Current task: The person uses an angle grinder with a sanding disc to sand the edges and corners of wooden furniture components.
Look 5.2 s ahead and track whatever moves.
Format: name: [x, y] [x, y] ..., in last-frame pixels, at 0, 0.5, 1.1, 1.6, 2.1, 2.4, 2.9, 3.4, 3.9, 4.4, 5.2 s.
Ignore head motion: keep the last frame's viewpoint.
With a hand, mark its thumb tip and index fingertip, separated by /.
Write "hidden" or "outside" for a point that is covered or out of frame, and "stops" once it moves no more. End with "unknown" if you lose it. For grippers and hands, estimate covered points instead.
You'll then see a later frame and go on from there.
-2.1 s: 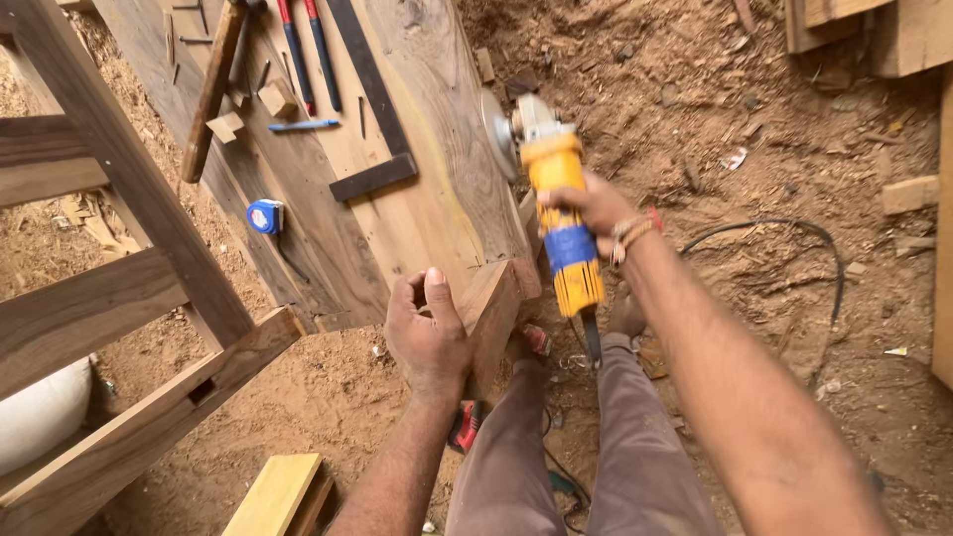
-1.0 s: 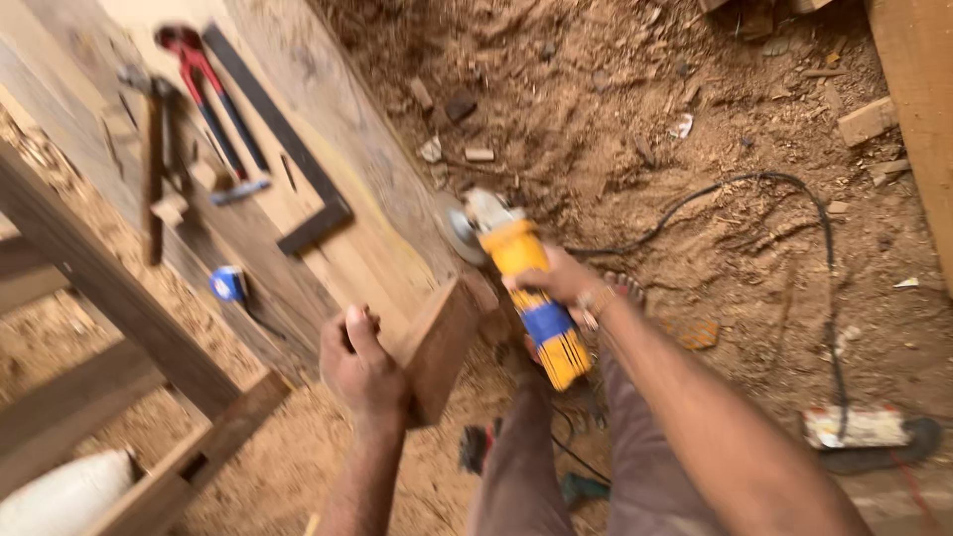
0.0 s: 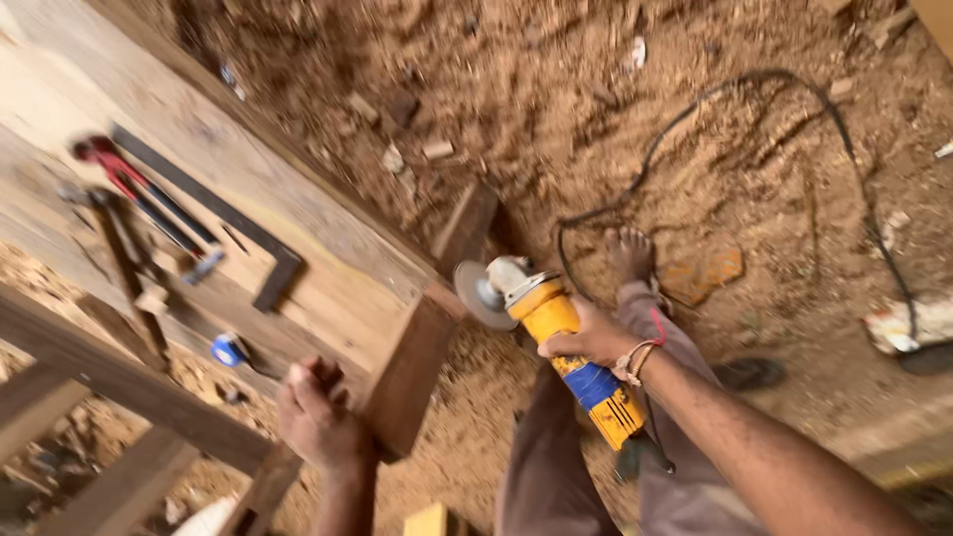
yellow angle grinder with sanding disc: [558, 337] [441, 229] [567, 387] [554, 310] [571, 346] [580, 336] [562, 303] [572, 347] [507, 430] [571, 338] [547, 398]
left hand: [300, 372]/[321, 364] [316, 362]/[335, 354] [301, 344]/[330, 337] [297, 331]/[331, 327] [311, 324]/[338, 318] [325, 316]/[351, 314] [340, 305]/[357, 315] [342, 312]/[360, 321] [347, 316]/[365, 322] [357, 318]/[372, 328] [337, 315]/[355, 319]
right hand: [544, 350]/[549, 316] [430, 251]/[438, 213] [555, 390]/[553, 358] [547, 320]/[548, 302] [560, 355]/[560, 333] [567, 347]/[564, 319] [547, 314]/[539, 280] [557, 356]/[551, 315] [503, 430]/[497, 396] [556, 344]/[551, 312] [539, 403]/[531, 362]

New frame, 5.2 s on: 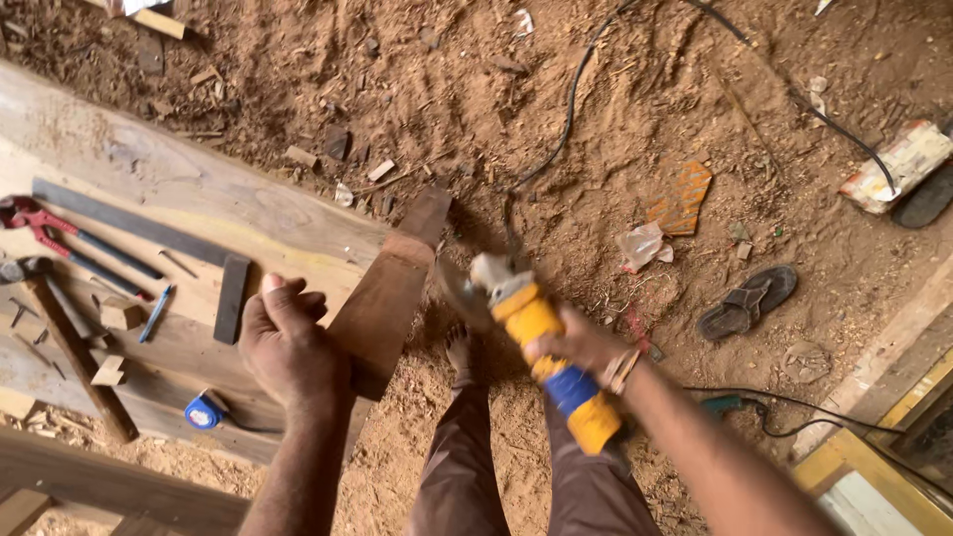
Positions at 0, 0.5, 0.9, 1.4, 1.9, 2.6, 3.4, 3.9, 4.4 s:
yellow angle grinder with sanding disc: [543, 345] [553, 266] [550, 250] [523, 362] [542, 274] [521, 375] [519, 361] [523, 334] [502, 223]
left hand: [271, 278]/[300, 288] [264, 278]/[299, 287] [263, 285]/[299, 289] [265, 286]/[300, 287] [267, 294]/[299, 292] [270, 299]/[304, 291] [264, 301]/[301, 299] [275, 298]/[302, 298] [285, 290]/[313, 291]
right hand: [530, 347]/[522, 318] [540, 270]/[528, 249] [539, 262]/[531, 243] [516, 357]/[503, 327] [535, 281]/[520, 254] [511, 372]/[497, 349] [510, 363]/[497, 341] [515, 335]/[498, 307] [498, 241]/[491, 214]

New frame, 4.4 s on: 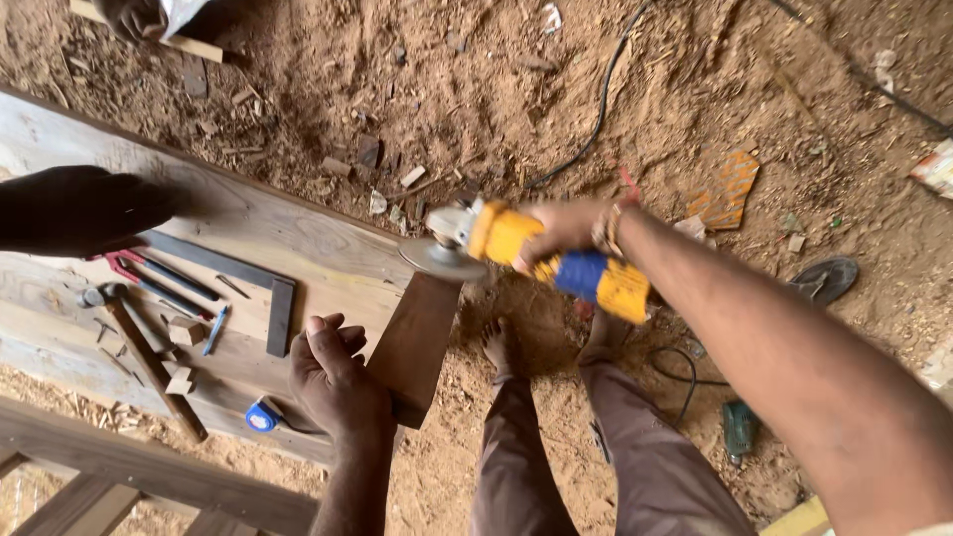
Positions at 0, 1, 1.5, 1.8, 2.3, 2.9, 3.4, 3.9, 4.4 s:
yellow angle grinder with sanding disc: [529, 250] [573, 307] [562, 357] [559, 386] [545, 349] [570, 315] [564, 345] [548, 348] [547, 389]
left hand: [313, 322]/[341, 321] [305, 335]/[336, 329] [303, 347]/[340, 333] [301, 345]/[338, 334] [308, 340]/[346, 327] [318, 332]/[352, 326] [319, 319]/[352, 315] [311, 331]/[345, 327] [313, 335]/[348, 329]
right hand: [523, 269]/[520, 240] [567, 317]/[562, 287] [552, 364]/[541, 335] [547, 381]/[573, 325] [534, 356]/[529, 329] [566, 323]/[550, 311] [560, 347]/[546, 325] [537, 358]/[531, 333] [529, 391]/[536, 357]

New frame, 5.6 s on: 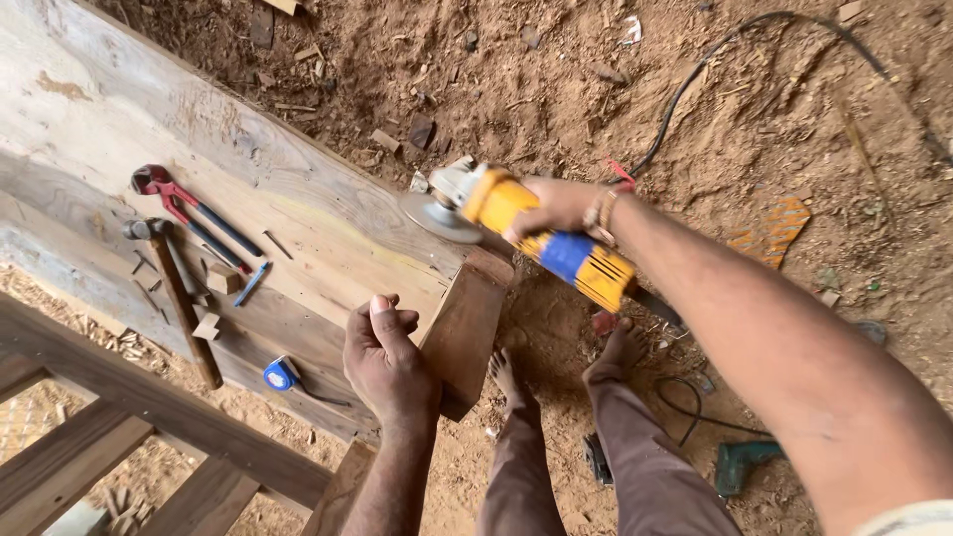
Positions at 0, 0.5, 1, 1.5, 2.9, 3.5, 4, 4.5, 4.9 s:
yellow angle grinder with sanding disc: [521, 222] [591, 266] [628, 300] [648, 311] [653, 366] [602, 335] stops
left hand: [379, 301]/[396, 306] [366, 308]/[383, 308] [328, 330]/[356, 323] [331, 314]/[354, 303] [661, 407]/[613, 375] [615, 360]/[576, 352] [614, 359]/[579, 356] [611, 360]/[574, 351] [619, 357]/[576, 354]
right hand: [511, 240]/[511, 214] [582, 282]/[581, 251] [623, 312]/[620, 289] [640, 326]/[628, 303] [650, 390]/[639, 348] [599, 381]/[591, 343] [581, 371]/[581, 336] [588, 374]/[583, 339] [592, 372]/[586, 337]

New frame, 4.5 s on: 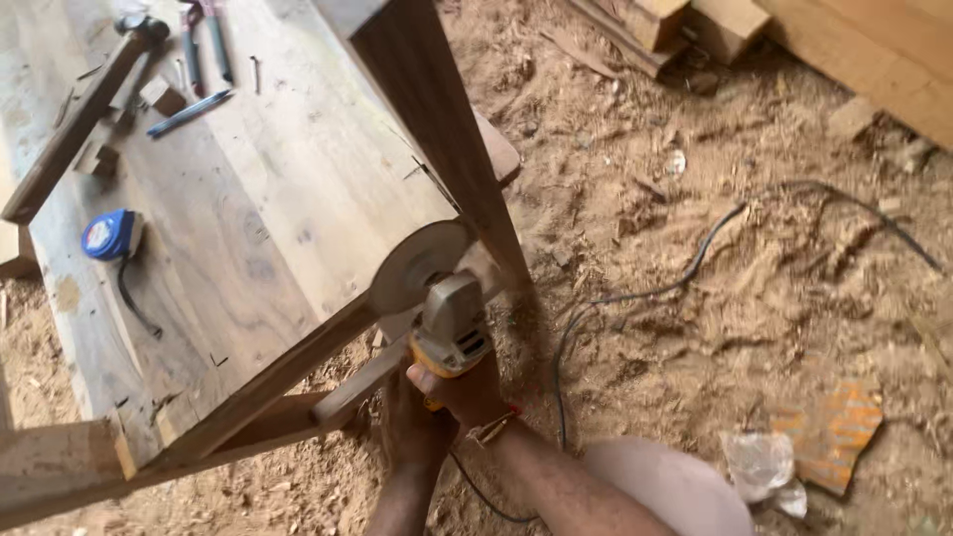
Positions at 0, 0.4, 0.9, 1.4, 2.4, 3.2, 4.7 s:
yellow angle grinder with sanding disc: [445, 339] [455, 330] [461, 318] [416, 375] [449, 344] [458, 306] [431, 325]
left hand: [453, 384]/[418, 341] [464, 380]/[417, 339] [460, 375]/[431, 339] [416, 394]/[386, 378] [435, 368]/[412, 337] [442, 367]/[410, 324] [425, 369]/[397, 320]
right hand: [417, 364]/[437, 322] [424, 356]/[442, 320] [427, 344]/[439, 336] [370, 405]/[380, 366] [394, 372]/[408, 336] [408, 341]/[426, 309] [399, 345]/[417, 311]

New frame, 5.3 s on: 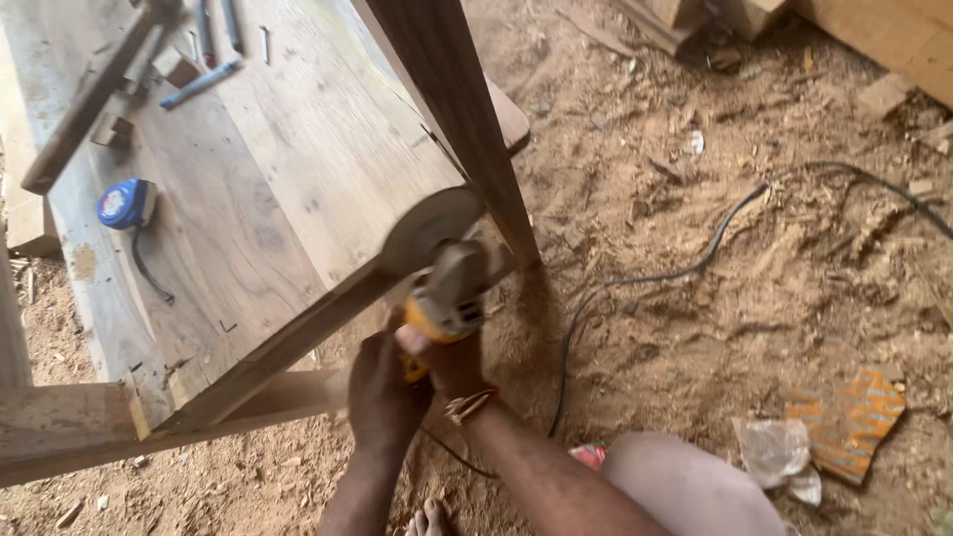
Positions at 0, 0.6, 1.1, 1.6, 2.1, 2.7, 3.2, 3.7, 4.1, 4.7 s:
yellow angle grinder with sanding disc: [438, 307] [442, 306] [446, 281] [416, 202] [454, 258] [440, 270] [445, 268] [466, 263] [453, 257] [408, 208]
left hand: [422, 364]/[391, 317] [429, 358]/[404, 303] [438, 347]/[415, 298] [402, 301]/[354, 223] [436, 336]/[403, 267] [425, 342]/[399, 291] [436, 338]/[409, 289] [441, 342]/[416, 285] [434, 334]/[408, 270] [400, 312]/[348, 229]
right hand: [399, 330]/[410, 301] [413, 315]/[419, 301] [418, 297]/[423, 280] [364, 240]/[385, 202] [414, 283]/[429, 254] [408, 312]/[421, 275] [419, 294]/[437, 257] [432, 299]/[441, 272] [437, 301]/[438, 257] [376, 263]/[382, 207]

